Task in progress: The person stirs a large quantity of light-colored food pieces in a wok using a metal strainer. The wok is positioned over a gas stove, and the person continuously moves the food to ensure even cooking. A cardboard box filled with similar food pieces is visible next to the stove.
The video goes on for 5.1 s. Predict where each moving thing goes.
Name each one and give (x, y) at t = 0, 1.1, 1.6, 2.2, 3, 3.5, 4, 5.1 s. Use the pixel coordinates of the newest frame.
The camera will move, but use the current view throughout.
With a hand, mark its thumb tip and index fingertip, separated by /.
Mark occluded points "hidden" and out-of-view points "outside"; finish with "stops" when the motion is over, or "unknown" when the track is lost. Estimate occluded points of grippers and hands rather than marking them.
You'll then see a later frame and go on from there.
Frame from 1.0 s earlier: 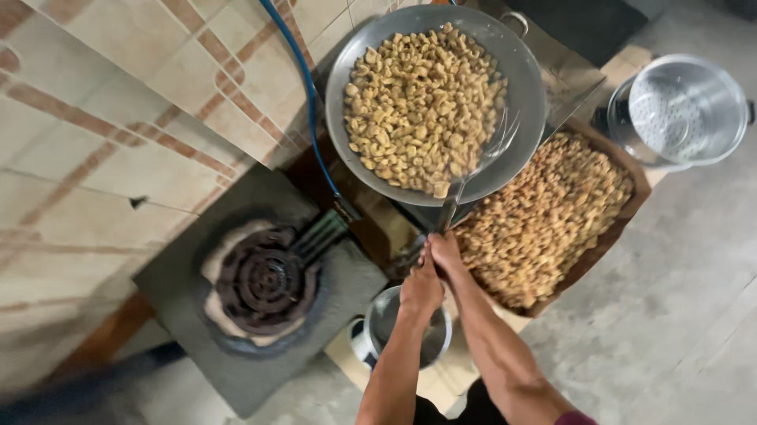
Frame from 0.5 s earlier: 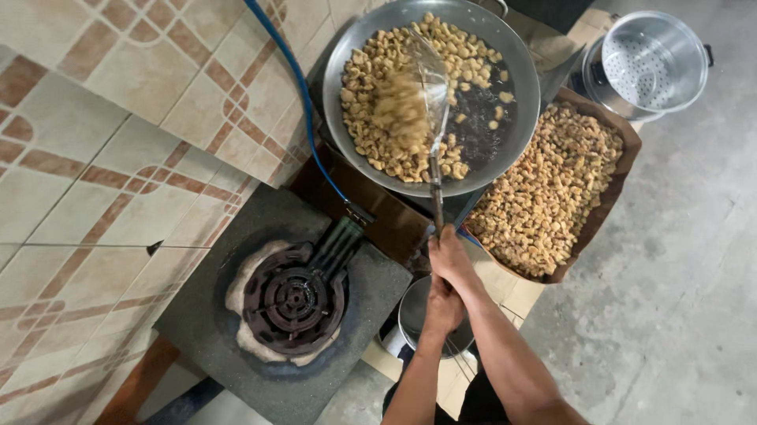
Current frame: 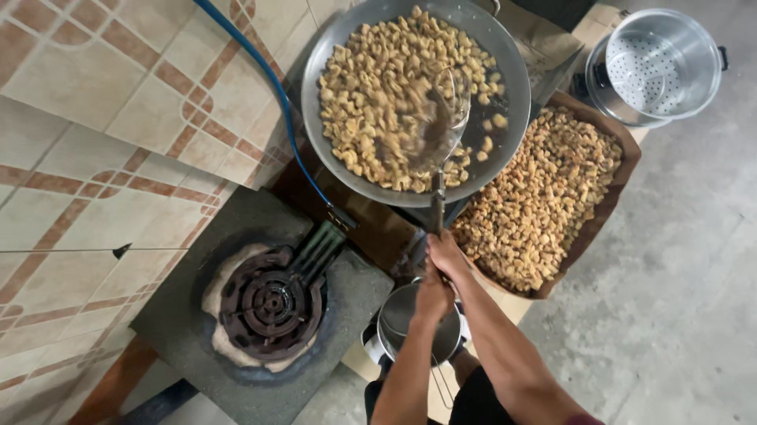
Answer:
long-handled metal wire strainer: (439, 171) (403, 191) (395, 186) (471, 175) (482, 189) (484, 189) (500, 174) (522, 145)
left hand: (446, 278)/(425, 252) (352, 290)/(356, 262) (395, 319)/(380, 290) (514, 306)/(478, 270) (559, 297)/(513, 265) (599, 270)/(558, 246) (618, 258)/(559, 233) (630, 217)/(595, 200)
right hand: (429, 233)/(434, 236) (366, 242)/(376, 245) (382, 264)/(390, 266) (473, 254)/(477, 257) (507, 250)/(515, 230) (519, 239)/(515, 217) (544, 223)/(541, 217) (581, 188)/(571, 166)

